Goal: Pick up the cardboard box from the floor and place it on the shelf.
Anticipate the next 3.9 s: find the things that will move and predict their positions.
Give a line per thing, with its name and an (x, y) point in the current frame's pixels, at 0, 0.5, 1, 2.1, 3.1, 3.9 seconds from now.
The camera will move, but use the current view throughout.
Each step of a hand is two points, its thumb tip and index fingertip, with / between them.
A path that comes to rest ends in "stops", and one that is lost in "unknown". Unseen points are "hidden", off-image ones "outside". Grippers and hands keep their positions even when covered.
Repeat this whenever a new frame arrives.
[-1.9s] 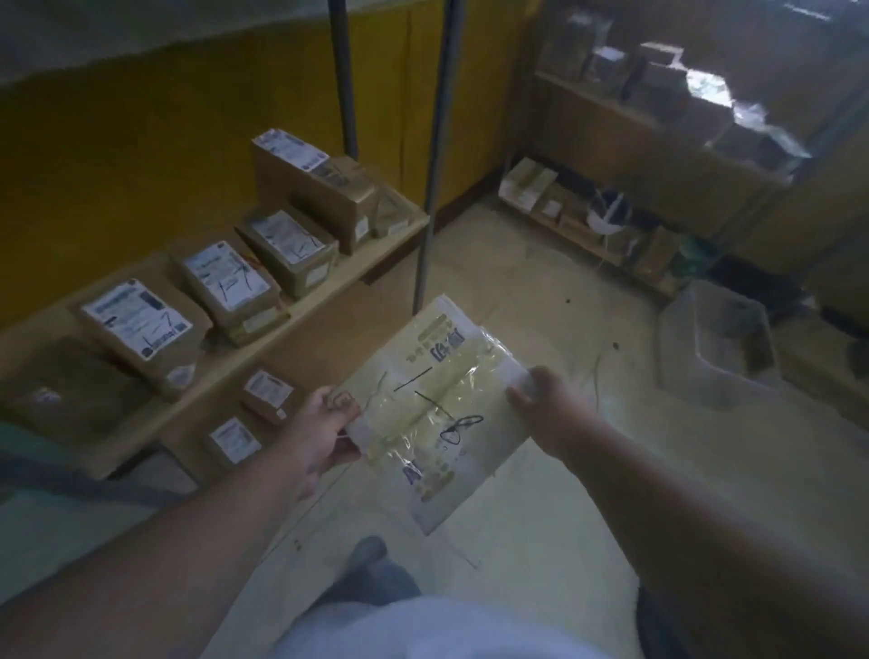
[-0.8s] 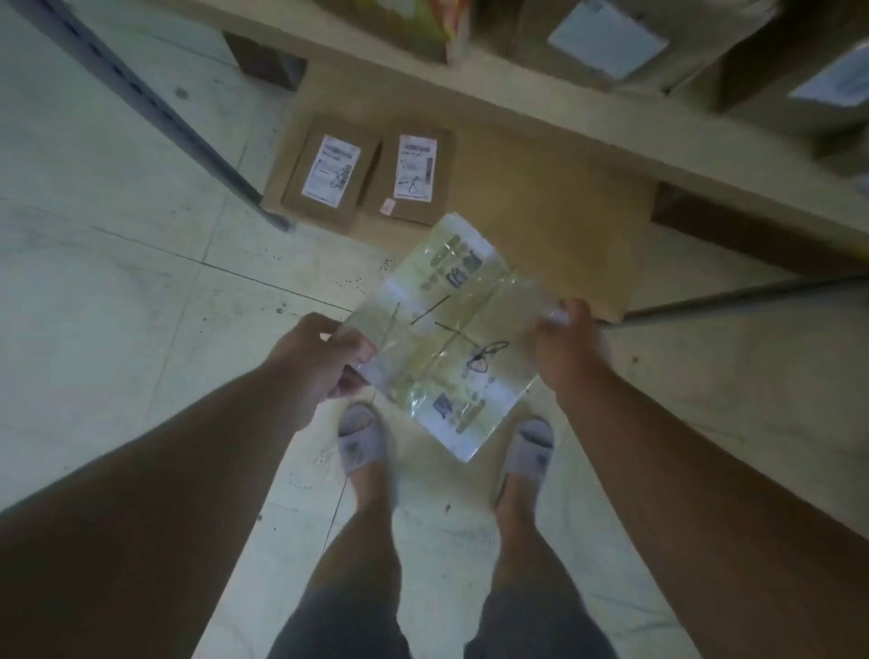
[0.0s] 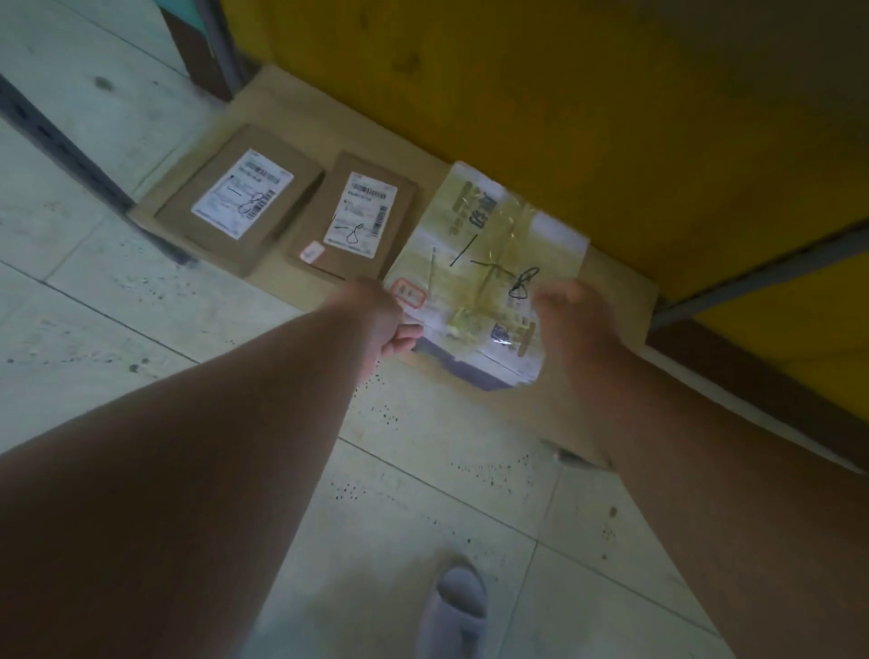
left hand: (392, 309)/(405, 306) (341, 395)/(329, 322) unknown
right hand: (535, 295)/(531, 294) (427, 321)/(446, 299) unknown

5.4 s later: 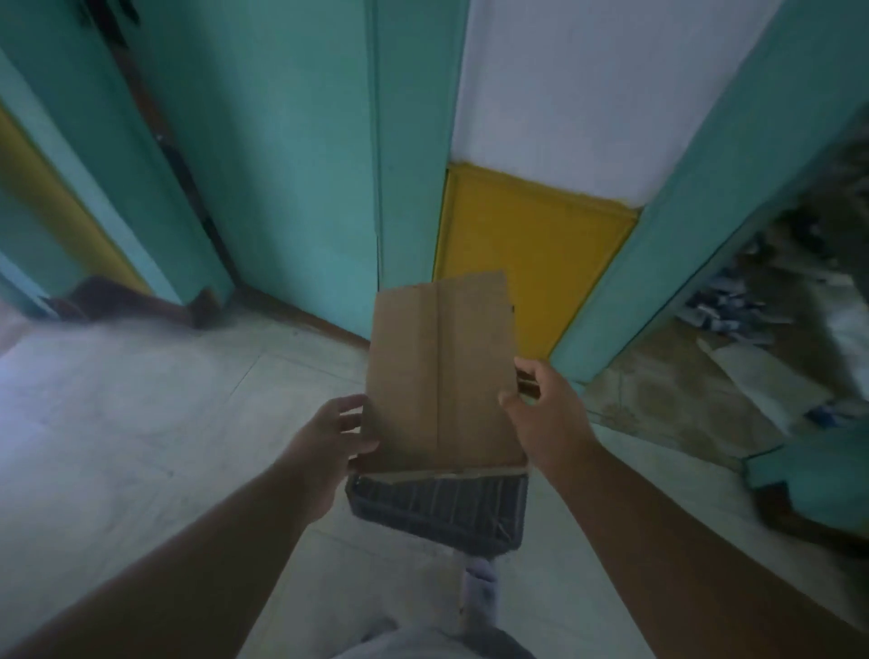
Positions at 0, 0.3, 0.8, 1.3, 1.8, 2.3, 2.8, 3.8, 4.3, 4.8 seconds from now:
brown cardboard box with yellow tape: (441, 376) (497, 401) (737, 545) outside outside hidden hidden hidden hidden outside
left hand: (374, 447)/(377, 411) (398, 415)/(412, 421) (687, 581)/(695, 538) outside outside unknown
right hand: (503, 386)/(513, 356) (585, 451)/(595, 403) (828, 654)/outside outside outside unknown

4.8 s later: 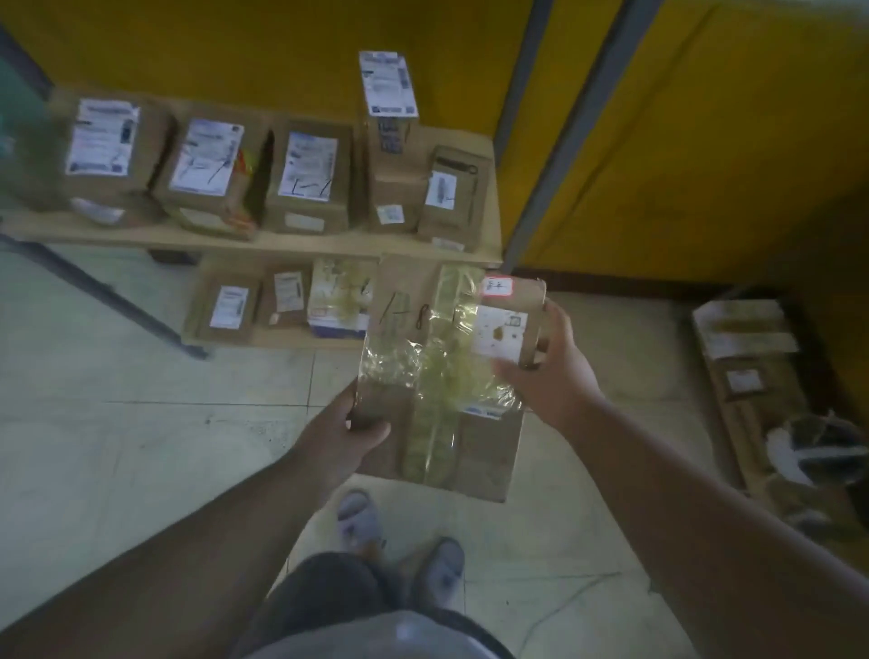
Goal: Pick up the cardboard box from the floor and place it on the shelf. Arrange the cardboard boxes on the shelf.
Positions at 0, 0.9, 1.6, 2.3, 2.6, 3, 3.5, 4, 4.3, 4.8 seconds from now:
brown cardboard box with yellow tape: (445, 376) (423, 334) (411, 317) (414, 295) (414, 296) (414, 296) (414, 296) (414, 296) (414, 296) hidden
left hand: (390, 428)/(389, 387) (389, 358)/(382, 345) (381, 344)/(381, 338) (403, 335)/(389, 321) (396, 340)/(384, 327) (373, 366)/(369, 353) (331, 407)/(324, 385) outside outside unknown
right hand: (495, 362)/(541, 298) (449, 327)/(459, 304) (433, 315)/(440, 301) (420, 308)/(431, 294) (419, 316)/(424, 300) (395, 339)/(403, 320) (371, 381)/(377, 338) outside unknown

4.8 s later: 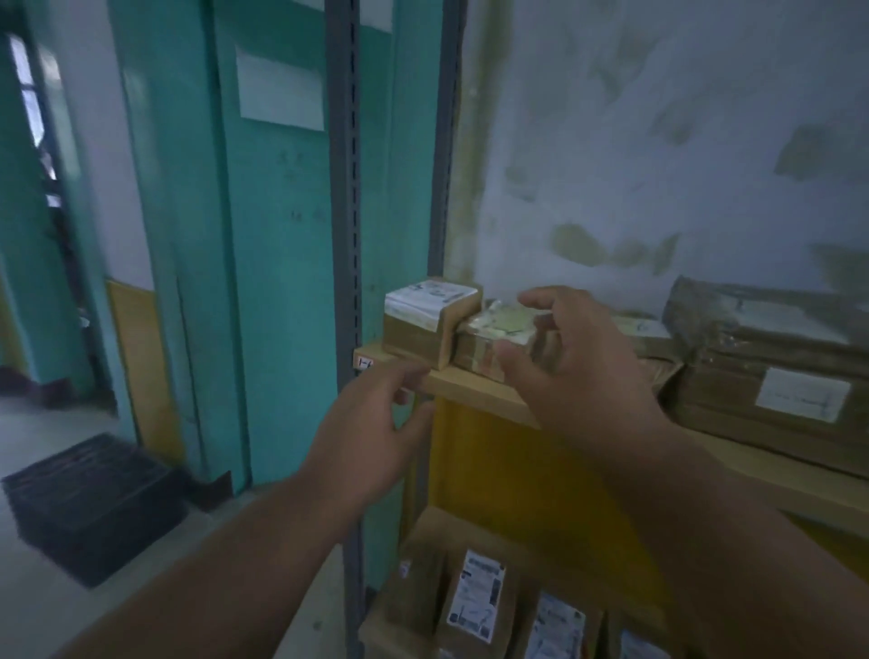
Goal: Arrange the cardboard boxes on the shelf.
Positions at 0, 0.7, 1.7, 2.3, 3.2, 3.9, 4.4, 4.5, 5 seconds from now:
crumpled taped cardboard box: (649, 351) (649, 351) (649, 351) (649, 351) (649, 351) (589, 342) (610, 355) (611, 356) (591, 362)
left hand: (431, 400)/(434, 369) (400, 312)/(409, 279) (424, 287)/(442, 260) (496, 316)/(515, 297) (481, 324)/(495, 307) (528, 311)/(542, 296) (573, 317)/(589, 306) (576, 321)/(588, 315) (560, 328)/(561, 322)
right hand: (495, 339)/(512, 296) (455, 287)/(458, 291) (474, 300)/(485, 289) (508, 337)/(526, 321) (486, 351)/(501, 342) (570, 335)/(583, 322) (612, 355)/(635, 341) (607, 354)/(632, 345) (579, 364)/(607, 358)

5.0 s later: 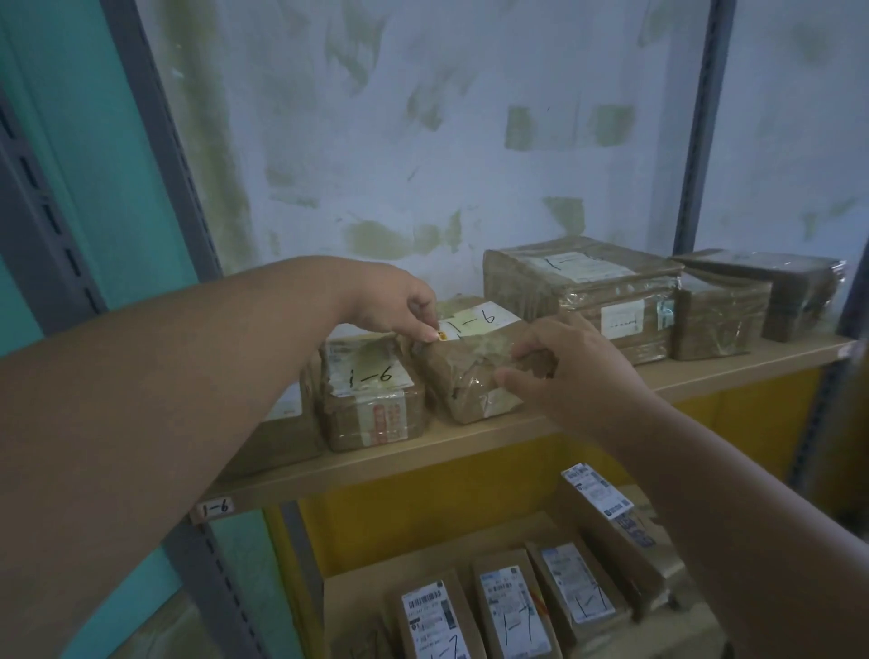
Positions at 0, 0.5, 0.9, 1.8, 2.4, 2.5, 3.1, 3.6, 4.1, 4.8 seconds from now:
large taped cardboard box with white labels: (581, 295) (581, 295) (581, 295) (589, 305) (586, 314) (587, 318) (577, 325) (575, 325) (568, 350) (568, 350)
narrow cardboard box with torn label: (717, 311) (717, 311) (717, 311) (717, 311) (717, 311) (717, 311) (717, 311) (717, 311) (699, 304) (675, 309)
left hand: (435, 339)/(429, 332) (444, 349)/(427, 332) (436, 345)/(421, 328) (522, 270)/(516, 253) (542, 264)/(526, 256) (542, 266)/(526, 258) (533, 271)/(510, 263) (555, 272)/(541, 258) (670, 250)/(654, 238) (647, 279)/(626, 277)
right hand: (492, 373)/(508, 354) (484, 375)/(501, 358) (475, 373)/(492, 351) (633, 287)/(627, 263) (625, 292)/(640, 273) (630, 294)/(643, 277) (627, 299)/(637, 277) (638, 290)/(644, 265) (762, 276)/(753, 262) (731, 300)/(731, 292)

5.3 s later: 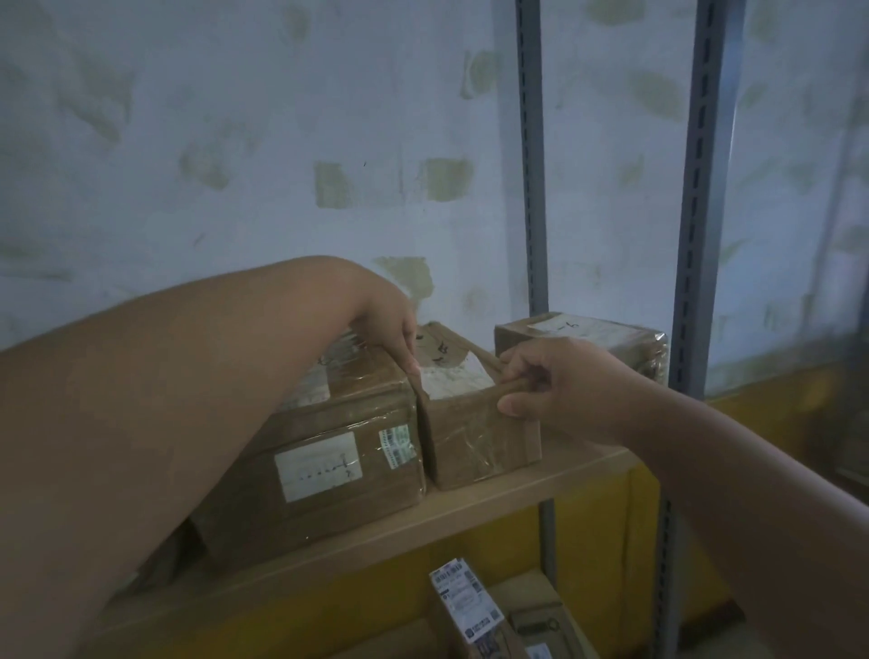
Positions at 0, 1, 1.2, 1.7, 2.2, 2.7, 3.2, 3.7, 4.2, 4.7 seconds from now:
narrow cardboard box with torn label: (470, 408) (499, 399) (499, 399) (499, 399) (499, 399) (499, 399) (499, 399) (499, 399) hidden hidden
dark taped cardboard box with white label: (591, 351) (578, 365) (564, 366) (558, 371) (559, 377) (562, 383) (611, 386) (611, 386) hidden hidden
left hand: (424, 370)/(411, 363) (544, 334)/(539, 324) (535, 333)/(525, 330) (517, 340)/(513, 332) (509, 347)/(505, 338) (512, 343)/(510, 334) (537, 359)/(529, 327) outside/(246, 569) outside outside
right hand: (494, 408)/(500, 393) (608, 352)/(586, 347) (578, 360)/(556, 356) (566, 360)/(560, 347) (568, 370)/(569, 356) (580, 370)/(580, 350) (609, 341)/(598, 305) (262, 549)/(249, 439) unknown

